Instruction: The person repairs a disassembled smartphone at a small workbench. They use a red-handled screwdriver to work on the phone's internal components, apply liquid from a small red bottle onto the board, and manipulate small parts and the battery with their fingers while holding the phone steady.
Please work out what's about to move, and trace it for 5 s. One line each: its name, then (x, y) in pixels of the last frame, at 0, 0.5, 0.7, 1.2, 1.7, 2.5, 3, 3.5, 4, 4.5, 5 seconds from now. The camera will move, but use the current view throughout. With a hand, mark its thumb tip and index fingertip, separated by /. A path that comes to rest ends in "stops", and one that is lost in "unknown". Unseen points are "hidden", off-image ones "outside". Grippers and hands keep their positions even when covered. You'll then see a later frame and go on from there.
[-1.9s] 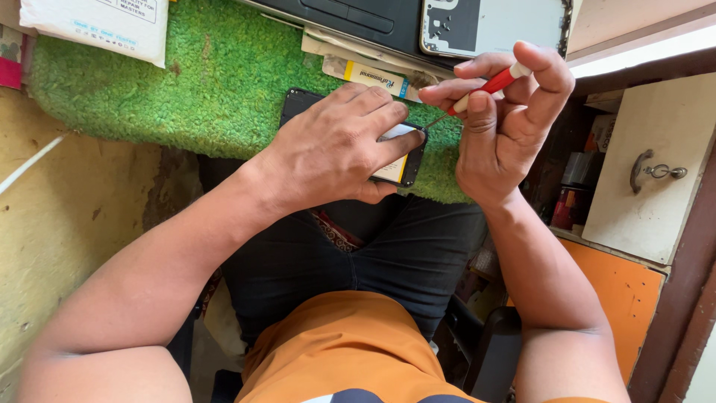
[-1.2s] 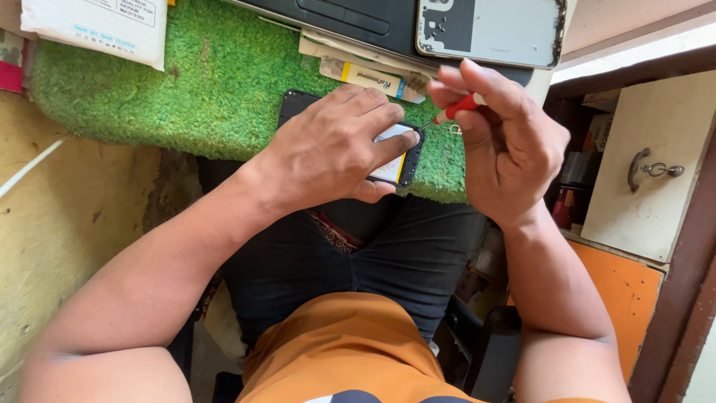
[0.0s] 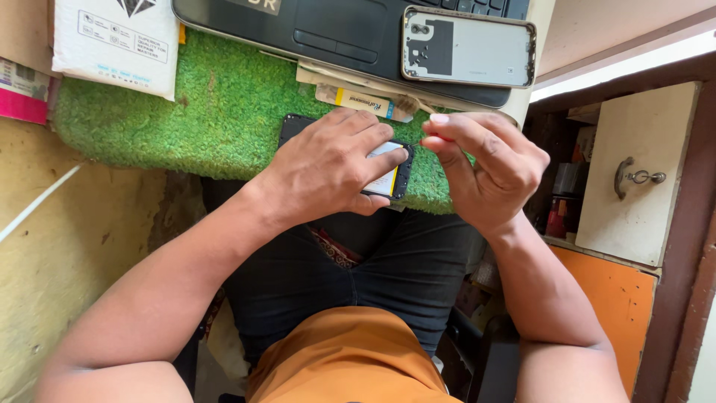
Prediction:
red and white screwdriver: (441, 137) (445, 134) (444, 131) (473, 133) (502, 34) (486, 28) (493, 108) (468, 169) (468, 173) (504, 133) (488, 142)
opened black smartphone with exposed battery: (345, 158) (345, 158) (344, 158) (345, 156) (355, 155) stops
left hand: (380, 202)/(400, 148) (379, 201)/(400, 149) (378, 201)/(399, 152) (382, 202)/(404, 153) (389, 198)/(414, 154) (388, 200)/(408, 155) (388, 202)/(403, 152) (390, 202)/(407, 163) (393, 202)/(410, 173) (392, 205)/(413, 173) (394, 197)/(415, 181)
right hand: (424, 131)/(434, 111) (422, 132)/(441, 114) (428, 139)/(440, 117) (449, 128)/(469, 108) (472, 44)/(477, 38) (457, 44)/(469, 31) (465, 107)/(478, 104) (433, 174)/(441, 160) (428, 179)/(434, 164) (479, 152)/(495, 97) (495, 139)/(520, 101)

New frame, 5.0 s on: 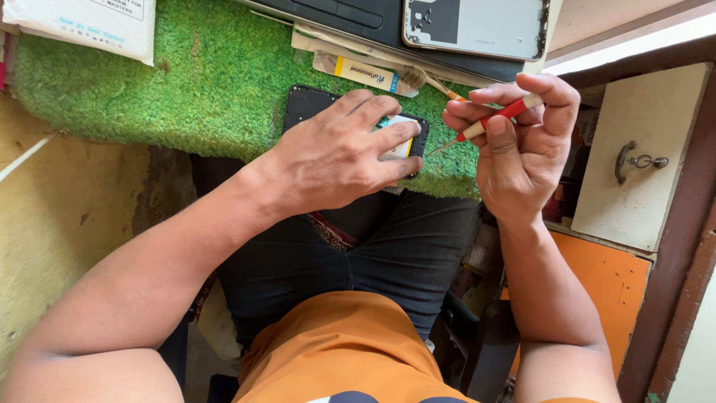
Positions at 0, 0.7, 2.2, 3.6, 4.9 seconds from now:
red and white screwdriver: (492, 121) (482, 121) (480, 118) (449, 158) (491, 136)
left hand: (393, 178)/(414, 162) (391, 181)/(412, 152) (389, 181)/(406, 152) (387, 173)/(405, 147) (394, 172)/(415, 153)
right hand: (500, 118)/(529, 77) (485, 117)/(511, 84) (482, 116)/(510, 76) (426, 162)/(433, 151) (467, 136)/(464, 120)

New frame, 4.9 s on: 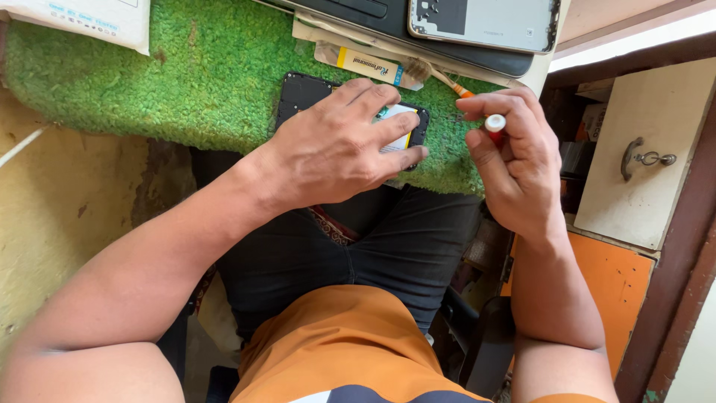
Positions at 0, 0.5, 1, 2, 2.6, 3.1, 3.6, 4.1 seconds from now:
red and white screwdriver: (496, 131) (522, 124) (505, 131) (492, 133) (491, 129) (464, 140) (447, 144) (445, 141)
right hand: (472, 130)/(469, 113) (498, 122)/(495, 100) (508, 130)/(529, 109) (488, 132)/(512, 111) (487, 129)/(507, 107) (434, 139)/(472, 99) (440, 141)/(454, 113) (440, 135)/(453, 109)

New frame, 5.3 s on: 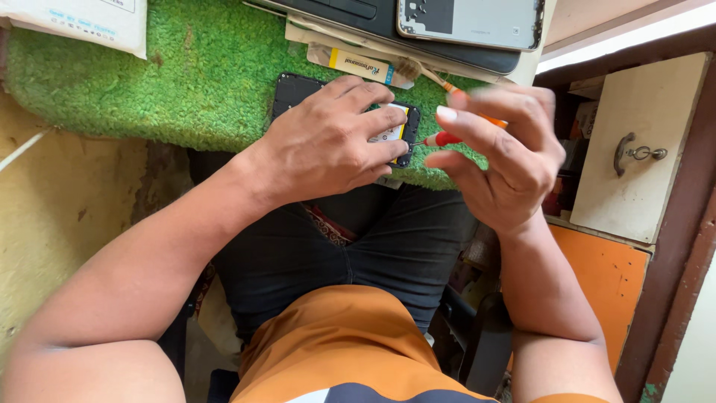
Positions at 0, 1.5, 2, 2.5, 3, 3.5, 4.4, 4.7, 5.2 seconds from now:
red and white screwdriver: (446, 139) outside (482, 53) (442, 120) (442, 125) (508, 98) (511, 104) (514, 99) (485, 112)
left hand: (387, 165)/(401, 145) (384, 168)/(401, 143) (388, 166)/(405, 143) (387, 164)/(400, 138) (383, 167)/(400, 126) (384, 164)/(403, 122) (382, 171)/(405, 121) (382, 173)/(402, 120) (380, 166)/(398, 124)
right hand: (429, 156)/(450, 117) outside (468, 58)/(473, 58) (433, 124)/(434, 113) (427, 128)/(426, 118) (484, 103)/(481, 84) (523, 97)/(531, 71) (526, 94)/(538, 78) (492, 113)/(520, 86)

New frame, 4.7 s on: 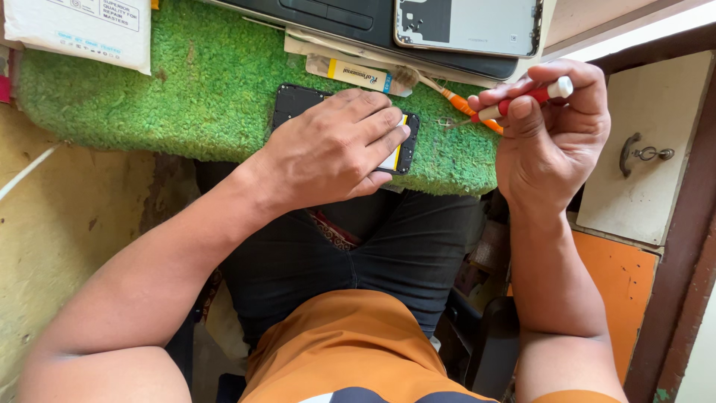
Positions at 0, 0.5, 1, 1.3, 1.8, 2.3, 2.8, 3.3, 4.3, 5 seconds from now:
red and white screwdriver: (515, 103) (485, 116) (476, 116) (476, 115) (462, 121) (445, 109) (434, 119) (441, 119) (433, 118) (484, 90)
right hand: (526, 98)/(538, 81) (492, 118)/(520, 90) (484, 118)/(511, 94) (485, 114)/(513, 92) (446, 122)/(470, 93) (431, 115)/(451, 67) (414, 129)/(426, 93) (413, 117)/(431, 86) (419, 122)/(432, 96) (456, 93)/(501, 39)

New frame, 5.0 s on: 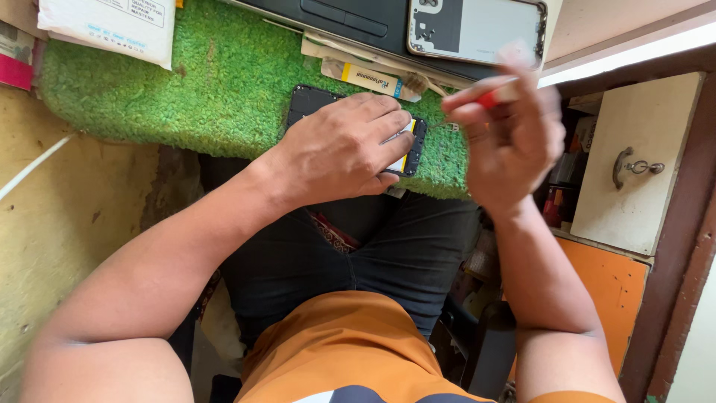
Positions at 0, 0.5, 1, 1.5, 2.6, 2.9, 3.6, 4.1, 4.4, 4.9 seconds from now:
red and white screwdriver: (488, 100) (473, 21) (442, 24) (446, 142) (531, 127) (492, 123) (474, 120) stops
left hand: (387, 177)/(405, 134) (390, 172)/(405, 140) (392, 176)/(407, 139) (392, 174)/(401, 149) stops
right hand: (461, 102)/(506, 52) (456, 32)/(459, 25) (448, 20)/(450, 17) (441, 150)/(432, 137) (507, 124)/(525, 85) (492, 128)/(539, 81) (468, 120)/(504, 81) (468, 119)/(505, 83) (469, 120)/(505, 80) (465, 125)/(500, 88)

